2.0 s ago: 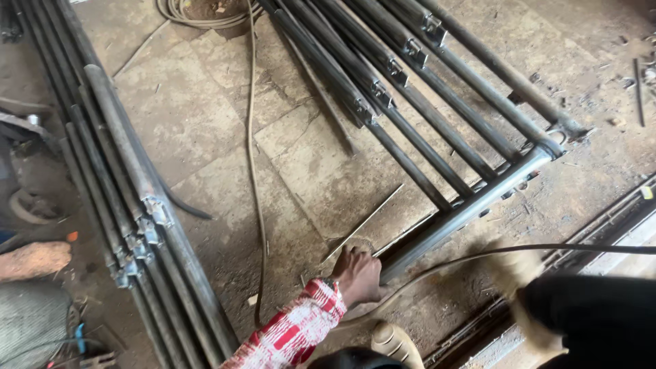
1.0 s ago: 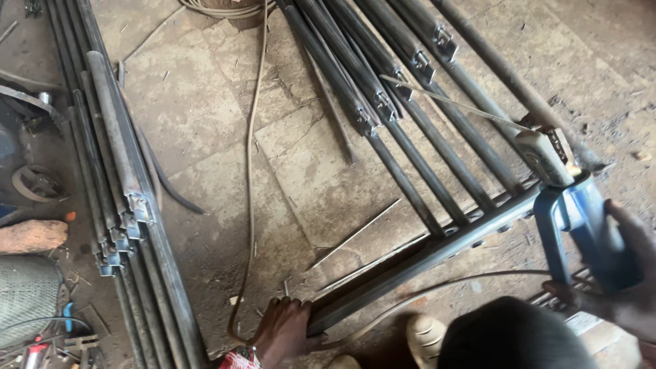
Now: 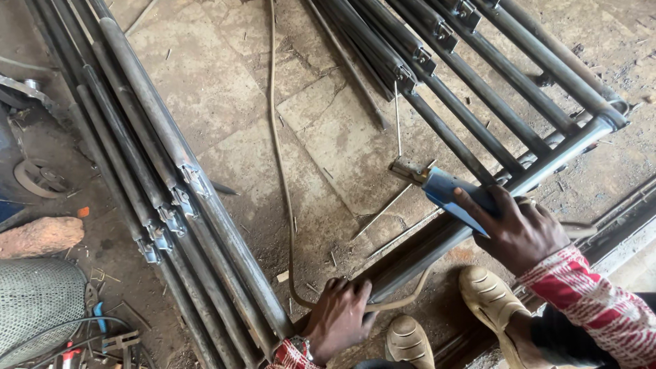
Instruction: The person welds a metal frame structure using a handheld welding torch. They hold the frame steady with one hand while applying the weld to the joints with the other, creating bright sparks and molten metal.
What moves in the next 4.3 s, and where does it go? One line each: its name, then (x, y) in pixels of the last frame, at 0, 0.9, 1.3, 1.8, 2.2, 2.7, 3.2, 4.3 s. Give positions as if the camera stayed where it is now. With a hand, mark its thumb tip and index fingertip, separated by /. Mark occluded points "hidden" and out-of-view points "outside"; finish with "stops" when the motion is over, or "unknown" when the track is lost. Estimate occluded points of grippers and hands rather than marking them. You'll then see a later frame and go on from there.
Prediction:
right hand: (477, 231)/(453, 190) (460, 229)/(447, 186) (460, 229)/(446, 185) (460, 226)/(446, 186) (463, 227)/(445, 180) (469, 233)/(452, 183) (471, 229)/(454, 184) (472, 224)/(454, 179)

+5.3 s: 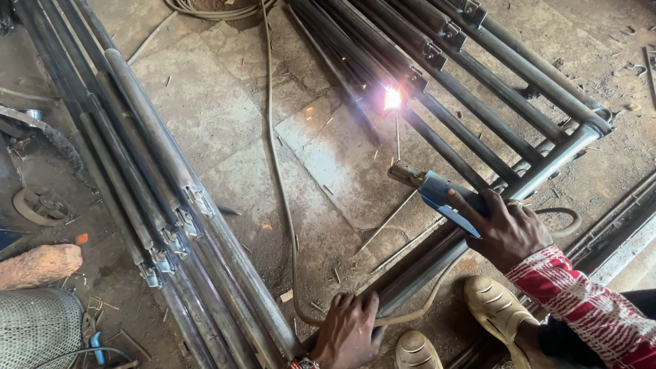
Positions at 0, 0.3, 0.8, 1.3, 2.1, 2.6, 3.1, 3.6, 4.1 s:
left hand: (383, 324)/(371, 292) (382, 326)/(371, 294) (381, 326)/(370, 293) (380, 325)/(369, 292) (380, 324)/(368, 292) (379, 323)/(367, 291) (378, 323)/(366, 291) (378, 323)/(366, 291) (409, 304)/(386, 271)

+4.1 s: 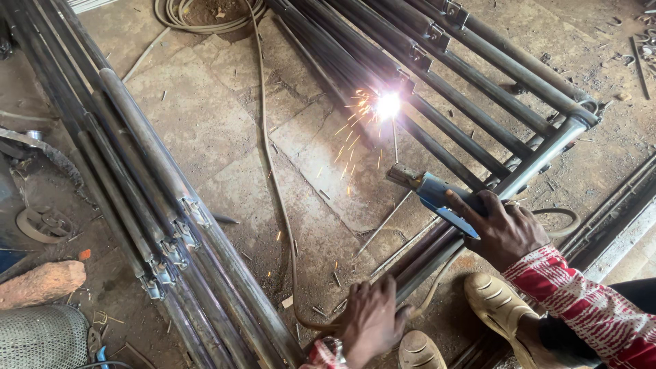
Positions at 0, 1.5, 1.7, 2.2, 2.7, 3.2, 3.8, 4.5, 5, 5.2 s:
blue welding electrode holder with rod: (437, 193) (436, 195) (437, 194) (445, 180) (448, 174) stops
left hand: (411, 307)/(386, 274) (480, 257)/(450, 204) (481, 257)/(448, 204) (487, 259)/(449, 200) (497, 244)/(450, 188) (491, 231)/(456, 183) (492, 227)/(457, 182) stops
right hand: (461, 235)/(443, 192) (479, 228)/(447, 194) (470, 237)/(449, 195) (473, 230)/(465, 186) (470, 219)/(463, 174) (480, 212)/(461, 172) (484, 212)/(461, 172) (487, 205)/(458, 172) stops

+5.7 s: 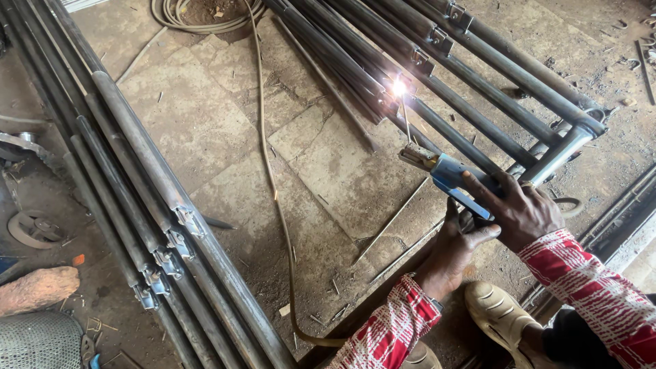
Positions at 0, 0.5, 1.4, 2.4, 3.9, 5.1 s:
left hand: (497, 231)/(458, 185) (498, 232)/(462, 182) (498, 231)/(461, 187) (500, 231)/(467, 187) (501, 232)/(473, 187) (500, 232)/(481, 193)

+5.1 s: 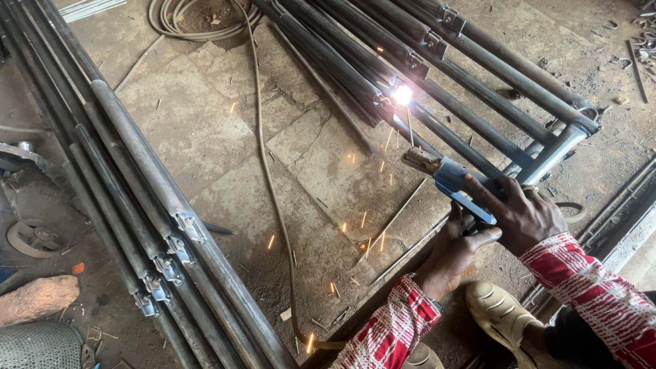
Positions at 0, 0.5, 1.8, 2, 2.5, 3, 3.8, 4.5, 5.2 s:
blue welding electrode holder with rod: (452, 177) (453, 179) (455, 176) (476, 160) (487, 142) (478, 145) stops
left hand: (498, 232)/(478, 194) (499, 232)/(477, 192) (502, 229)/(481, 190) (530, 231)/(500, 174) (549, 182)/(540, 168) (520, 179)/(505, 162) stops
right hand: (490, 221)/(465, 181) (498, 213)/(468, 183) (500, 214)/(472, 179) (520, 194)/(508, 158) (527, 183)/(514, 141) (514, 188)/(499, 144) (511, 193)/(492, 144) stops

